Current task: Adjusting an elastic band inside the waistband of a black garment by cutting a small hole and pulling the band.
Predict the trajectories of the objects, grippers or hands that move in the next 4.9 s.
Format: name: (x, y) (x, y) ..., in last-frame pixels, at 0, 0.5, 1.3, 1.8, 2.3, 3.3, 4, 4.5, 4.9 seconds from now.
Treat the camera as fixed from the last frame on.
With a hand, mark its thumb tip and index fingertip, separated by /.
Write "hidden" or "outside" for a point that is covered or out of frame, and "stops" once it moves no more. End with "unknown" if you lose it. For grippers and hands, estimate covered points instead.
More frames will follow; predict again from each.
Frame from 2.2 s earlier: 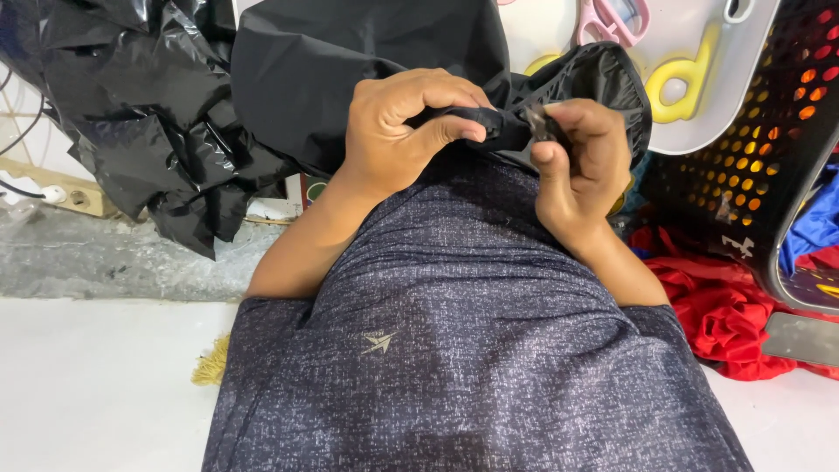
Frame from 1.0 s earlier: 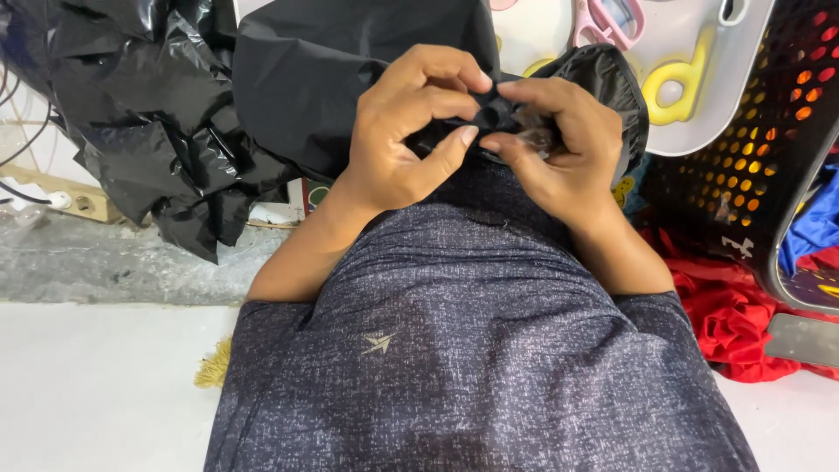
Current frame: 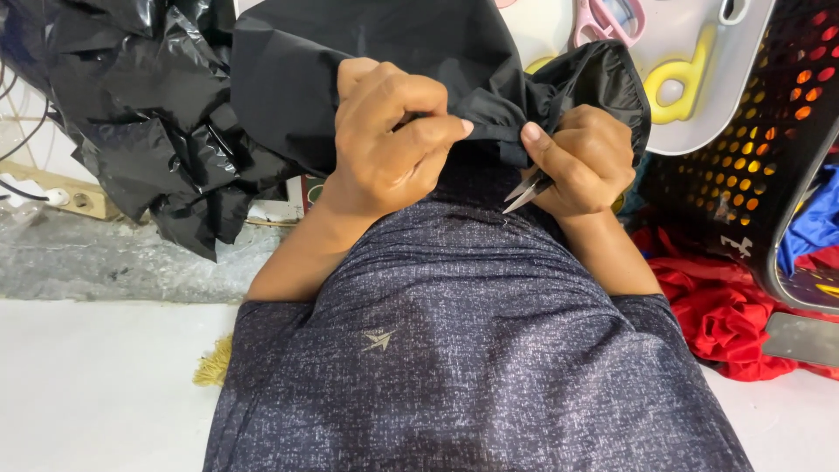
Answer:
black garment with elastic edge: (426, 59) (424, 64) (449, 25) (471, 17) (463, 28) (436, 55) (430, 35) (422, 33) (442, 7)
black thread snips: (535, 185) (525, 187) (539, 153) (590, 110) (586, 104) (539, 151) (697, 47) stops
left hand: (443, 90)/(461, 130) (436, 97)/(466, 135) (431, 48)/(455, 65) outside (410, 67)/outside (385, 54)/(434, 84) (430, 51)/(412, 105) (475, 64)/(482, 81) (513, 75)/(491, 73)
right hand: (535, 134)/(529, 132) (477, 162)/(508, 127) (533, 100)/(539, 102) (596, 50)/(600, 57) (601, 42)/(602, 50) (529, 105)/(537, 107) (685, 54)/(708, 29) (623, 59)/(659, 35) (618, 40)/(621, 18)

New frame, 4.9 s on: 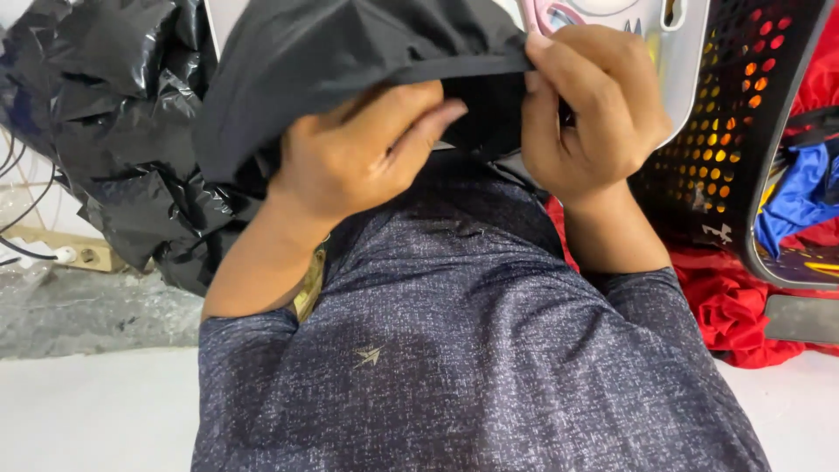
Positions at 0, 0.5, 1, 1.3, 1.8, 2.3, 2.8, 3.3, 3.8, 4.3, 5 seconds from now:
black garment with elastic edge: (387, 50) (409, 61) (421, 94) (431, 93) (433, 90) (427, 78) (411, 76) (411, 74) (407, 72) (409, 70) (405, 60)
left hand: (460, 99)/(439, 100) (380, 55)/(394, 56) (395, 114)/(384, 135) (365, 89)/(350, 115) (388, 99)/(383, 126) (421, 105)/(420, 110) (316, 103)/(345, 131) (319, 110)/(328, 138) (302, 111)/(309, 142) (300, 104)/(308, 144) (380, 113)/(383, 143)
right hand: (544, 61)/(542, 43) (491, 99)/(485, 95) (531, 77)/(529, 89) (542, 66)/(544, 82) (512, 78)/(513, 91) (443, 111)/(460, 104) (531, 89)/(519, 110) (573, 97)/(552, 115) (578, 98)/(560, 117) (579, 93)/(565, 121) (429, 108)/(426, 118)

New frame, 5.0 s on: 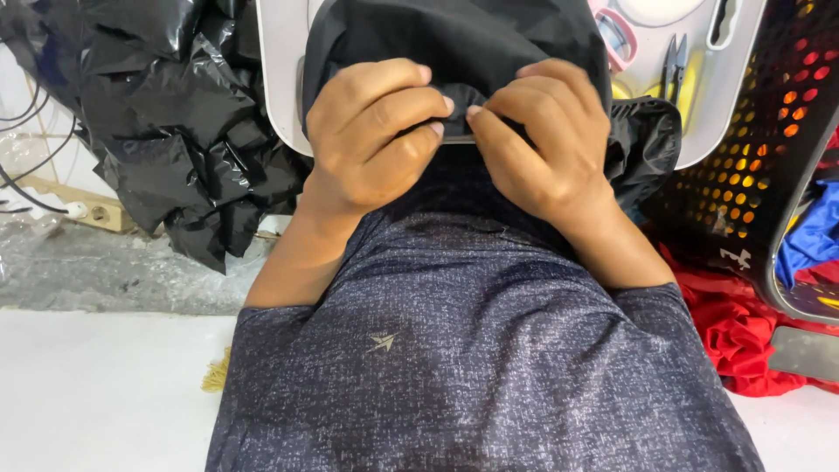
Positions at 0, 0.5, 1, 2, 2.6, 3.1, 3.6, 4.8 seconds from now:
black garment with elastic edge: (465, 52) (470, 48) (468, 57) (467, 61) (467, 60) (467, 61) (469, 54) (472, 72)
left hand: (436, 103)/(431, 133) (377, 76)/(393, 91) (376, 90)/(383, 109) (439, 100)/(442, 119) (443, 106)/(440, 123) (444, 105)/(448, 121) (360, 75)/(375, 111) (354, 66)/(356, 109)
right hand: (479, 103)/(474, 113) (571, 80)/(563, 98) (579, 91)/(572, 116) (493, 117)/(499, 139) (508, 119)/(500, 131) (506, 120)/(513, 144) (572, 88)/(560, 98) (604, 63)/(603, 76)

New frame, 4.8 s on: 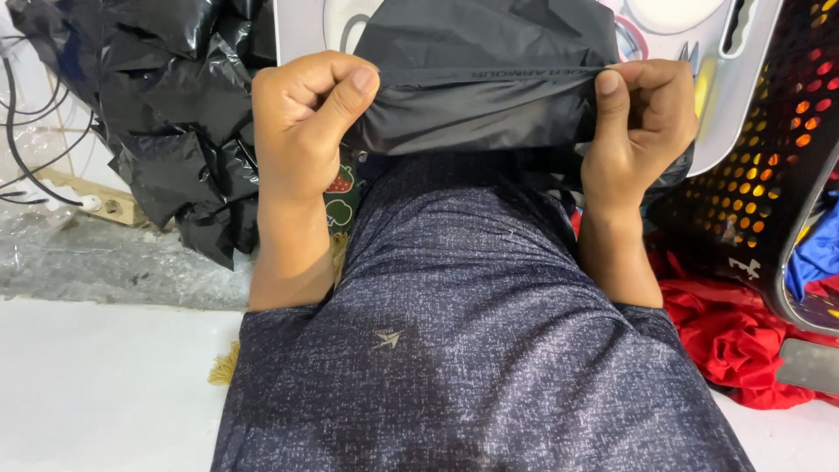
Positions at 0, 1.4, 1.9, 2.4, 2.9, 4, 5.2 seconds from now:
black garment with elastic edge: (485, 76) (476, 56) (456, 50) (418, 39) (461, 64) (473, 60) (495, 74)
left hand: (369, 68)/(369, 110) (328, 78)/(347, 124) (307, 55)/(323, 71) outside/(135, 4) (290, 22)/(300, 32) (369, 84)/(395, 120) (448, 91)/(455, 99)
right hand: (616, 71)/(614, 83) (599, 83)/(588, 94) (577, 74)/(561, 90) (560, 43)/(564, 28) (518, 171)/(542, 136) (618, 99)/(612, 126) (595, 124)/(582, 112)

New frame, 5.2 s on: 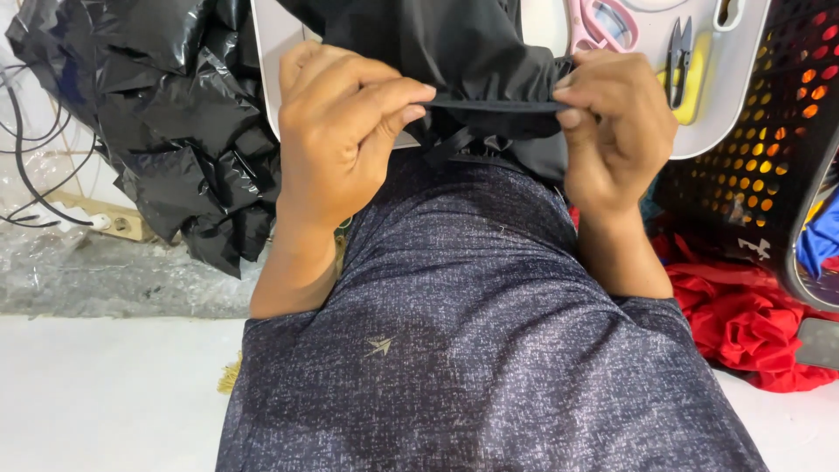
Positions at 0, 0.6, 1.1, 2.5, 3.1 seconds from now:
black garment with elastic edge: (465, 68) (448, 69) (459, 66) (440, 51) (450, 39)
left hand: (419, 90)/(427, 97) (385, 85)/(380, 120) (400, 71)/(422, 76) outside (370, 52)/(388, 88)
right hand: (571, 113)/(561, 100) (589, 78)/(586, 78) (560, 88)/(559, 85) (606, 78)/(594, 94) (559, 77)/(608, 64)

